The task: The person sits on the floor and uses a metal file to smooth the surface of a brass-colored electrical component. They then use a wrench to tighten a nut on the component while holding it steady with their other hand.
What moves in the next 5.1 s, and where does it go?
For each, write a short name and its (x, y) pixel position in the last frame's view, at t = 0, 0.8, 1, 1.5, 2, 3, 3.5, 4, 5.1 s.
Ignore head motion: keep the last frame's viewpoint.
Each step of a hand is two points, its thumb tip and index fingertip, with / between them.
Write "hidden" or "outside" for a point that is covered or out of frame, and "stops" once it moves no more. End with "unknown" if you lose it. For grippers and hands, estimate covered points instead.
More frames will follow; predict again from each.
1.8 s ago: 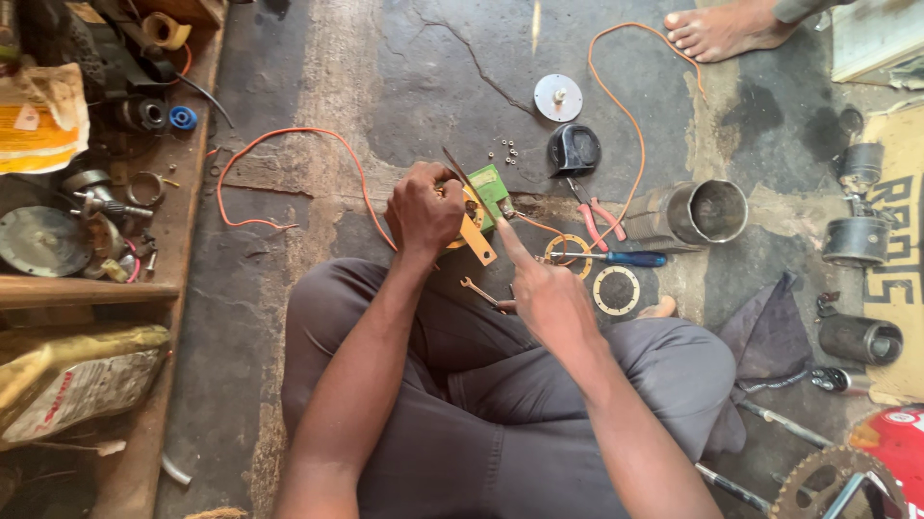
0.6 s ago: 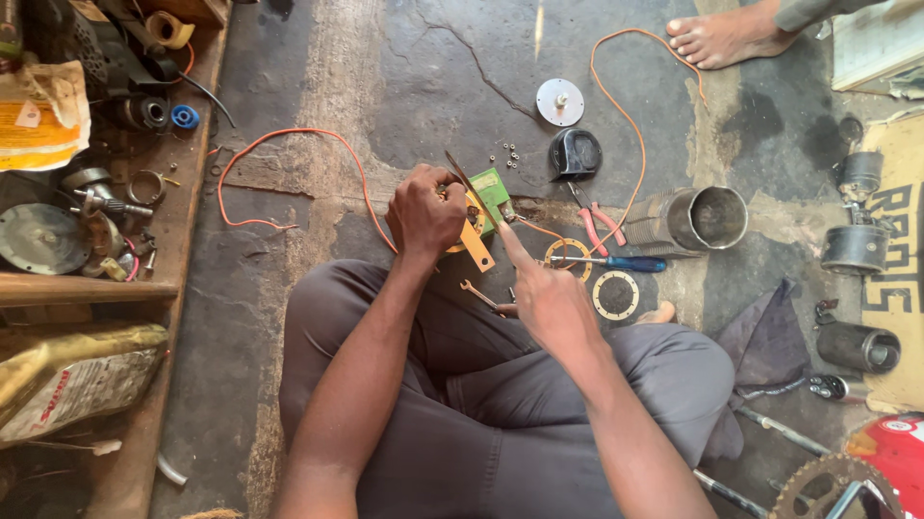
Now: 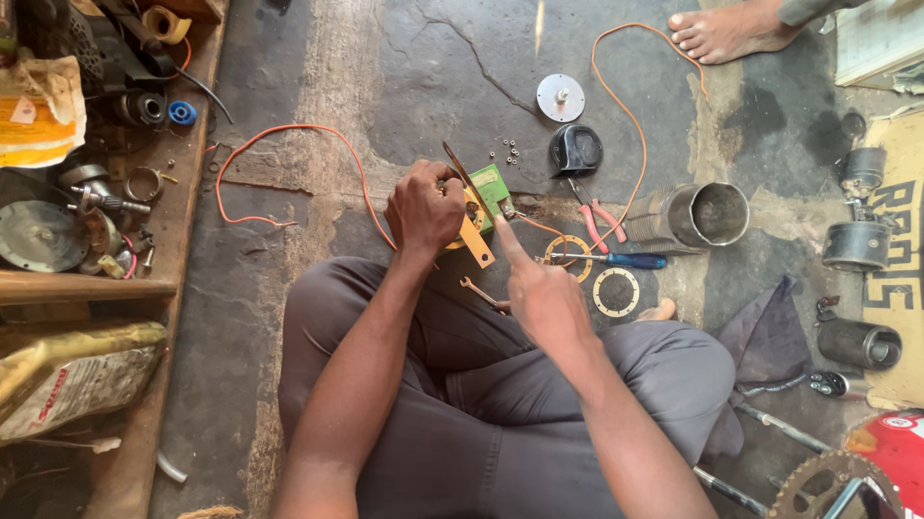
yellow hacksaw blade (metal file): (476, 195) (530, 222) (552, 227) (521, 228) (510, 234) (508, 237) (532, 234) (635, 228) (563, 174)
left hand: (449, 180)/(454, 184) (447, 186)/(466, 167) (465, 244)/(476, 176) (477, 242)/(481, 185) (480, 239)/(474, 188) (475, 237)/(473, 185) (478, 236)/(475, 184) (476, 235)/(475, 185) (468, 229)/(472, 153)
right hand: (518, 276)/(506, 216) (538, 269)/(549, 208) (555, 270)/(579, 211) (532, 280)/(536, 218) (529, 289)/(528, 234) (516, 287)/(520, 237) (521, 275)/(529, 242) (557, 262)/(562, 242) (585, 207)/(567, 162)

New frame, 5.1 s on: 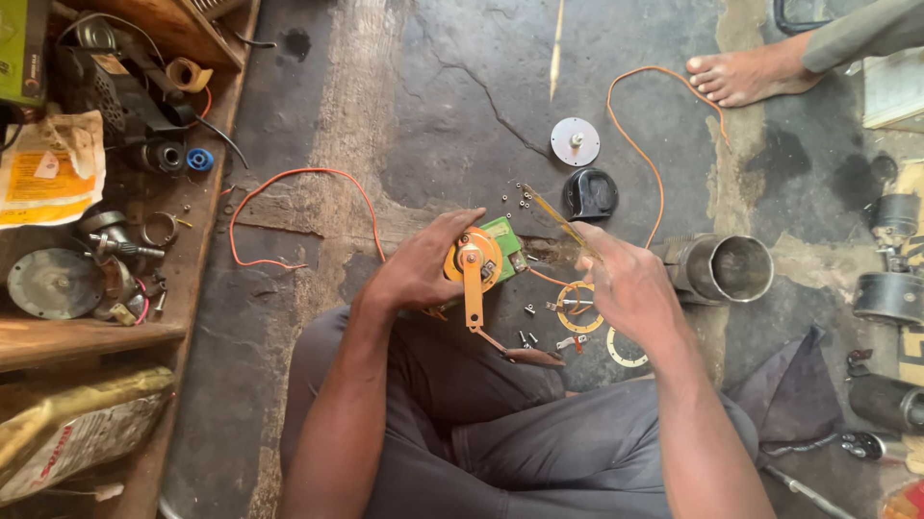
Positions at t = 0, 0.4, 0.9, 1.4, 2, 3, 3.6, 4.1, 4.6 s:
yellow hacksaw blade (metal file): (572, 234) (536, 242) (511, 243) (501, 239) (501, 243) (508, 242) (501, 238) (505, 242) (510, 246)
left hand: (475, 283)/(480, 207) (491, 308)/(483, 212) (520, 283)/(472, 216) (516, 267)/(467, 215) (505, 258)/(468, 214) (523, 277)/(468, 216) (515, 273)/(469, 218) (525, 277)/(467, 215) (527, 278)/(471, 218)
right hand: (594, 268)/(575, 223) (543, 257)/(550, 261) (526, 266)/(522, 227) (529, 268)/(507, 223) (525, 273)/(509, 227) (537, 267)/(514, 226) (528, 260)/(507, 220) (531, 269)/(512, 228) (536, 270)/(516, 229)

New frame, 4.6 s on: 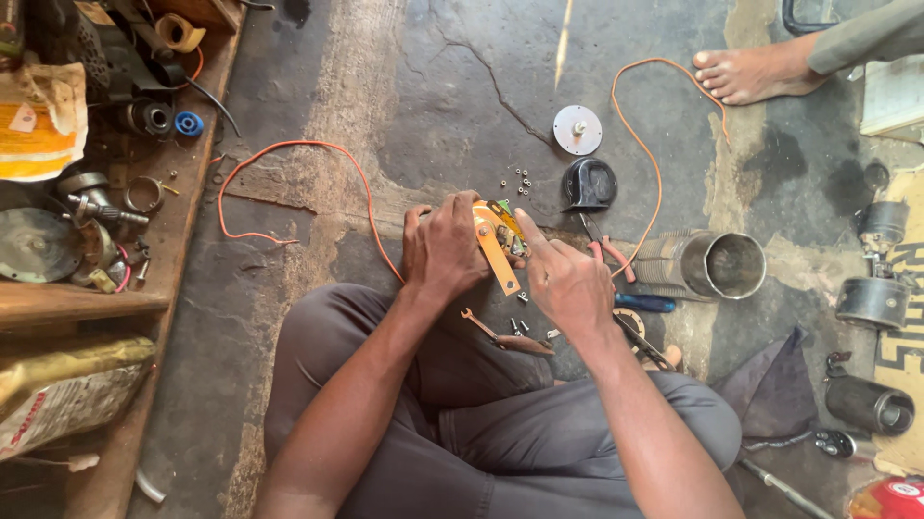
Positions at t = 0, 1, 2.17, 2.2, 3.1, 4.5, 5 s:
yellow hacksaw blade (metal file): (513, 226) (504, 221) (502, 218) (502, 219) (525, 247) (518, 244) (517, 245)
left hand: (528, 261)/(473, 194) (516, 249)/(469, 195) (518, 248)/(465, 196) (520, 252)/(463, 198) (520, 249)/(465, 191) (502, 241)/(470, 194) (497, 238)/(471, 195)

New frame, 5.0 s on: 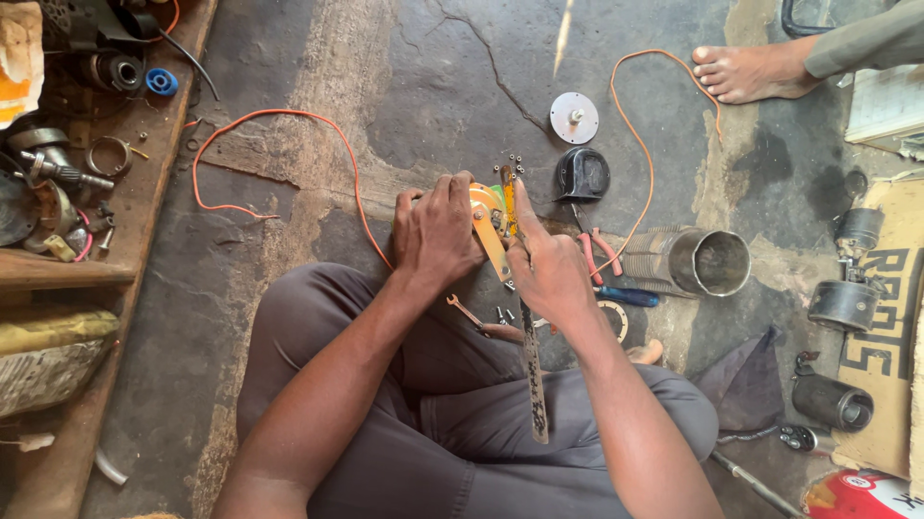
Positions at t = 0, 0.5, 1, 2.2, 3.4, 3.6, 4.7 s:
yellow hacksaw blade (metal file): (513, 231) (514, 231) (511, 230) (513, 228) (515, 224) (533, 228) (551, 262)
left hand: (491, 223)/(466, 176) (487, 226)/(466, 177) (486, 219)/(465, 178) (494, 221)/(466, 179) (494, 226)/(472, 171) (515, 234)/(464, 176) (522, 241)/(479, 176)
right hand: (518, 247)/(526, 180) (518, 247)/(521, 182) (512, 241)/(529, 180) (515, 242)/(532, 180) (518, 232)/(527, 170) (534, 234)/(552, 183) (537, 285)/(551, 245)

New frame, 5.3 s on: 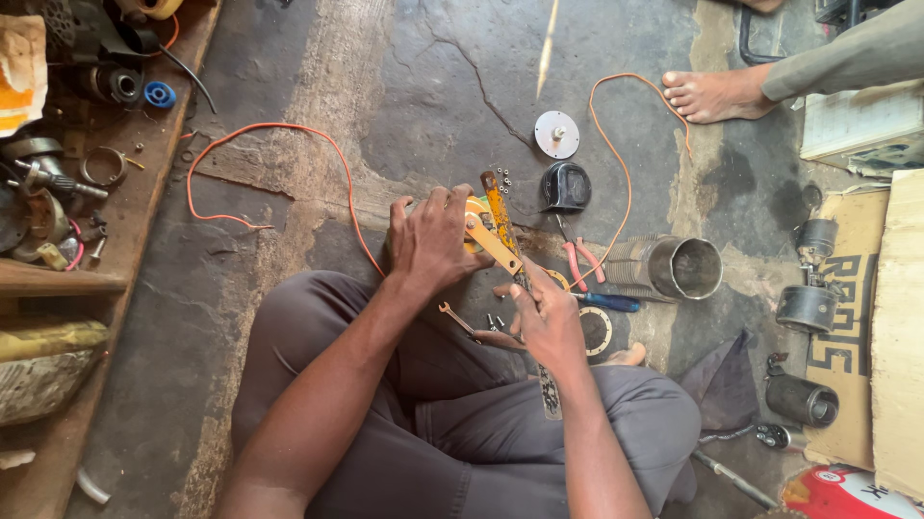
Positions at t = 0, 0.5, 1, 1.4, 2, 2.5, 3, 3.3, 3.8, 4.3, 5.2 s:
right hand: (515, 289)/(517, 252) (521, 285)/(522, 240) (517, 276)/(516, 228) (522, 277)/(521, 229) (522, 279)/(525, 235) (525, 285)/(526, 241) stops

